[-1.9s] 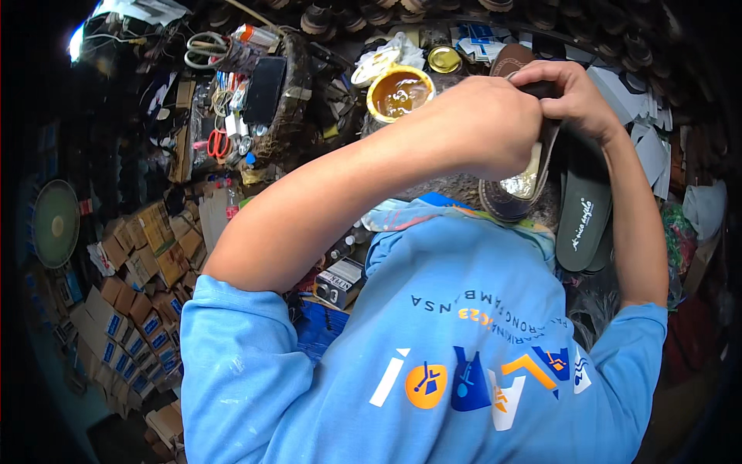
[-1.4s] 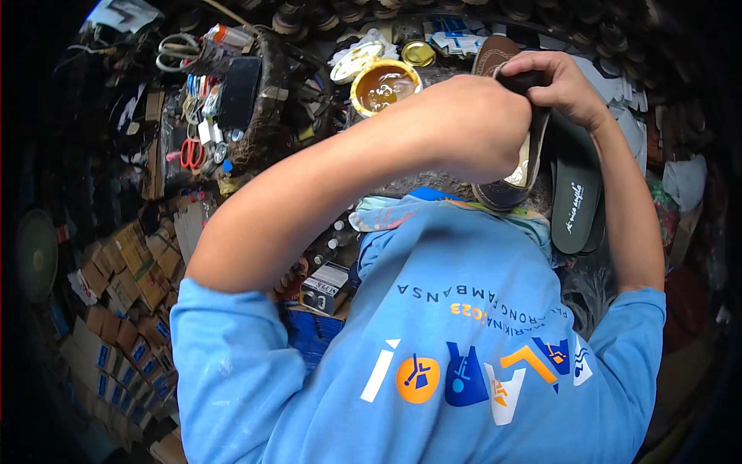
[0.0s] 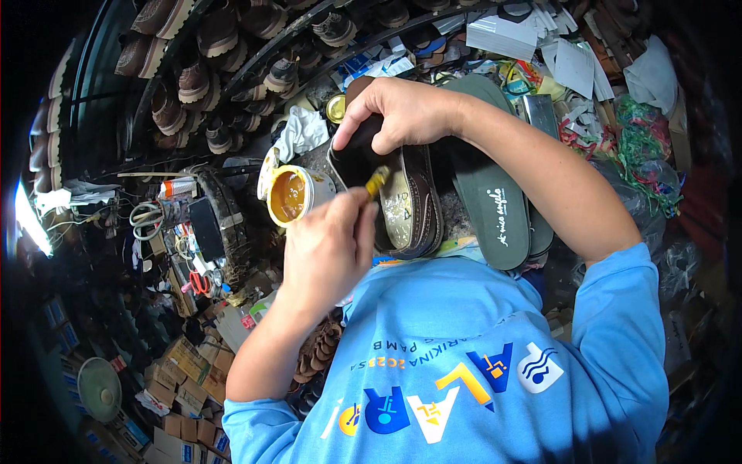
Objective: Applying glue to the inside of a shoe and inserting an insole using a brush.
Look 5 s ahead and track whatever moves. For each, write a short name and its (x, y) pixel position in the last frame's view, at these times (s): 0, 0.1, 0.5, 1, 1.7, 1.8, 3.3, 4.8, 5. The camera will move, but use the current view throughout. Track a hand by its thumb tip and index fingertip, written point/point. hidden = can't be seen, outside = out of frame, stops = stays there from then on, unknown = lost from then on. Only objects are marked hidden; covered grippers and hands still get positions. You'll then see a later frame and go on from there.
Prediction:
yellow-handled glue brush: (372, 187) (382, 210) (387, 230) (385, 221) (186, 252) (174, 251) (371, 183) (251, 300) (181, 248)
left hand: (368, 213)/(363, 204) (375, 237)/(371, 228) (381, 255)/(376, 247) (375, 241)/(371, 232) (181, 287)/(191, 259) (162, 290)/(172, 260) (376, 215)/(369, 205) (232, 320)/(228, 282) (170, 296)/(176, 268)
right hand: (382, 148)/(335, 148) (383, 150)/(336, 149) (387, 149)/(341, 151) (386, 151)/(341, 151) (390, 139)/(344, 140) (387, 136)/(339, 138) (388, 137)/(343, 142) (400, 134)/(355, 137) (395, 145)/(356, 157)

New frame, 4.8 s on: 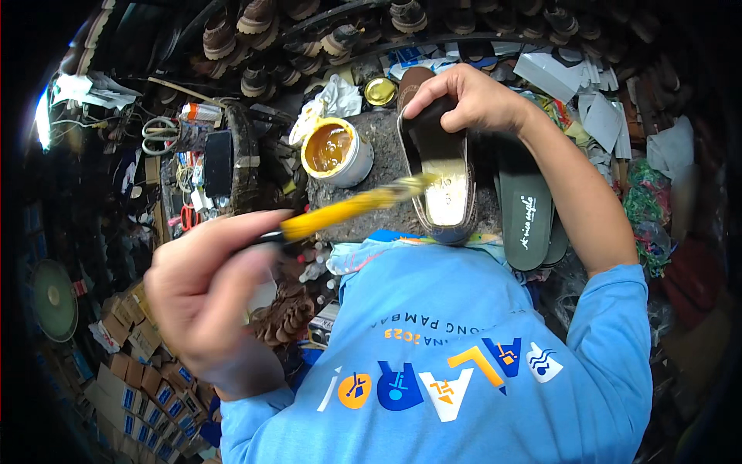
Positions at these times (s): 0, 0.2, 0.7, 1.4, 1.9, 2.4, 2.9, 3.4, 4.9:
brown leather brogue shoe: (437, 157) (438, 160) (447, 155) (447, 155) (453, 169) (485, 244) (500, 260) (472, 216) (419, 129)
yellow-handled glue brush: (342, 211) (211, 161) (305, 149) stops
green insole with white lettering: (524, 186) (524, 186) (524, 186) (565, 167) (364, 96) (385, 94) (407, 119) (380, 77) hidden
left hand: (259, 252)/(263, 208) (166, 222)/(180, 193) (263, 185)/(269, 178) (453, 166)/(489, 145) (351, 136)/(378, 120) (439, 190)/(433, 184) (447, 213)/(436, 210) (438, 159)/(475, 149) (403, 158)/(413, 141)
right hand: (452, 124)/(409, 114) (446, 132)/(406, 133) (523, 228)/(551, 178) (571, 239)/(617, 192) (452, 234)/(475, 204) (461, 239)/(490, 208) (461, 247)/(493, 215) (465, 235)/(466, 229) (423, 225)/(425, 218)

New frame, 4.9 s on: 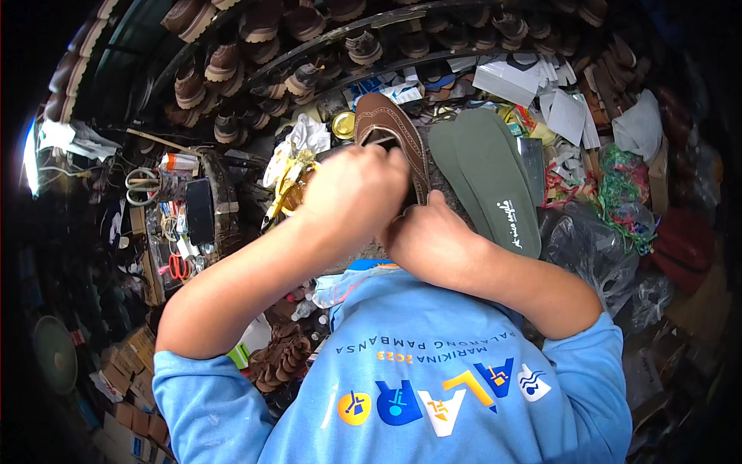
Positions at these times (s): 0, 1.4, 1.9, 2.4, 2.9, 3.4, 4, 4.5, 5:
left hand: (376, 186)/(384, 168) (376, 202)/(377, 200) (390, 201)/(381, 201) unknown
right hand: (403, 247)/(404, 241) (395, 241)/(394, 238) (399, 245)/(396, 242) (399, 248)/(396, 239) (396, 242)/(394, 236) (396, 242)/(395, 243) (394, 237)/(388, 231) (390, 239)/(390, 239) (399, 244)/(394, 228)

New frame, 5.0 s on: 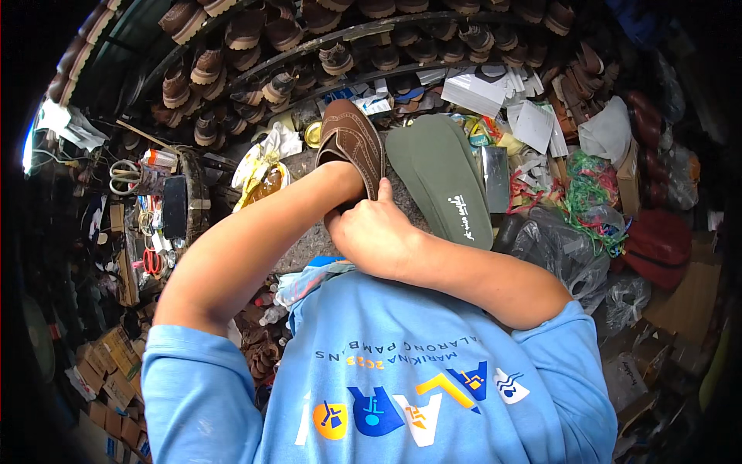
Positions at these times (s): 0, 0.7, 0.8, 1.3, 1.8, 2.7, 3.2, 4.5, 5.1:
right hand: (354, 238)/(350, 224) (382, 212)/(387, 210) (384, 210)/(389, 207) (375, 218)/(383, 218) (377, 217)/(385, 212) (383, 231)/(364, 223) (384, 231)/(368, 227) (375, 235)/(368, 232) (377, 210)/(382, 208)

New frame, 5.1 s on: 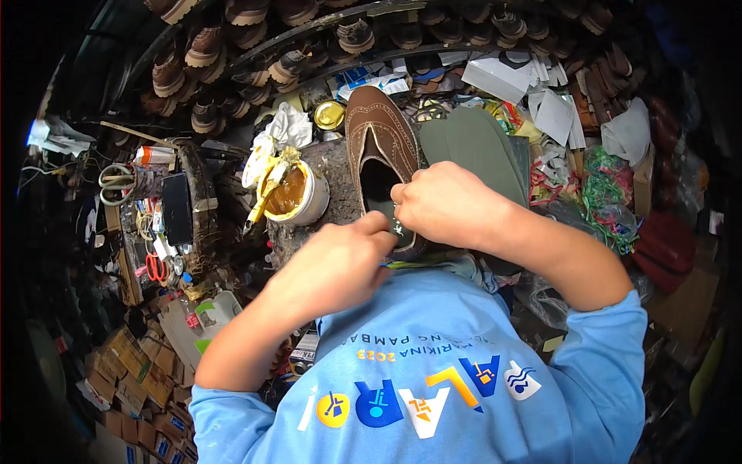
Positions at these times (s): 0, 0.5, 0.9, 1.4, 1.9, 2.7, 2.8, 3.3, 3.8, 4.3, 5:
brown leather brogue shoe: (385, 168) (388, 167) (390, 165) (387, 170) (397, 176) (378, 183) (378, 182) (388, 181) stops
yellow-handled glue brush: (269, 189) (269, 189) (269, 189) (269, 189) (269, 189) (269, 189) (269, 189) (269, 189) (269, 189) (269, 189) (219, 197)
green insole with white lettering: (388, 215) (400, 215) (414, 208) (398, 208) (399, 213) (379, 218) (378, 217) (399, 212) (391, 211) (392, 208) (395, 213)
left hand: (379, 273)/(382, 250) (401, 269)/(392, 265) (396, 262)/(392, 254) (383, 252)/(383, 230) (372, 263)/(383, 232) (346, 194)/(366, 147) (345, 196)/(363, 149) (359, 174)/(360, 150) (350, 192)/(350, 157) (351, 162)/(347, 148) (187, 215)/(192, 209)
right hand: (416, 218)/(421, 215) (431, 223)/(437, 220) (440, 254)/(448, 250) (430, 250)/(436, 246) (397, 185)/(391, 163) (387, 179)/(383, 166) (385, 182)/(381, 170) (389, 172)/(370, 166) (399, 176)/(379, 173) (386, 159)/(373, 154) (410, 161)/(376, 152)

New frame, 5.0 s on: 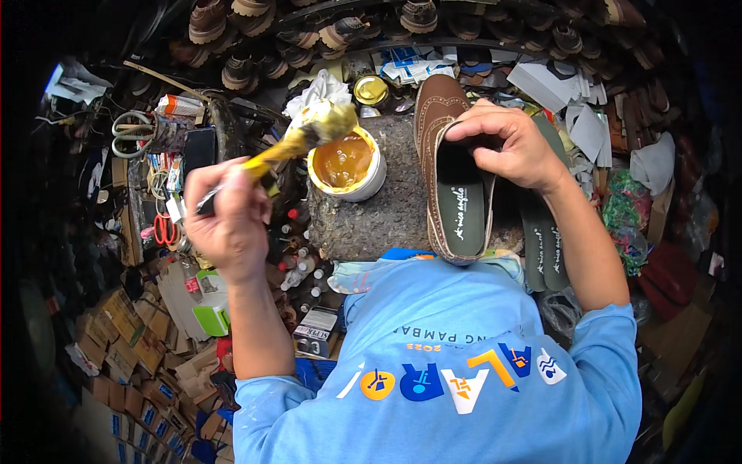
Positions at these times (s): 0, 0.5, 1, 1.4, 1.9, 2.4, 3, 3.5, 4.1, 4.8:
yellow-handled glue brush: (276, 155) (290, 153) (263, 177) (166, 140) (240, 156) (466, 198) (463, 197) (457, 190) hidden hidden
green insole with white lettering: (461, 204) (462, 205) (462, 203) (461, 202) (465, 206) (477, 211) (473, 210) (468, 210) (481, 231) (482, 208)
left hand: (233, 172)/(239, 166) (254, 144)/(266, 153) (179, 167)/(202, 175) (109, 197)/(123, 169) (182, 197)/(195, 170) (463, 209)/(461, 203) (454, 214)/(461, 205) (452, 204)/(450, 203) (463, 189)/(461, 180) (466, 215)/(461, 210)
right hand: (483, 155)/(452, 139) (483, 159)/(452, 141) (481, 158)/(450, 138) (481, 155)/(451, 139) (482, 157)/(455, 138) (483, 160)/(448, 143) (485, 158)/(447, 140) (475, 159)/(436, 139) (483, 154)/(447, 141) (485, 156)/(448, 142)

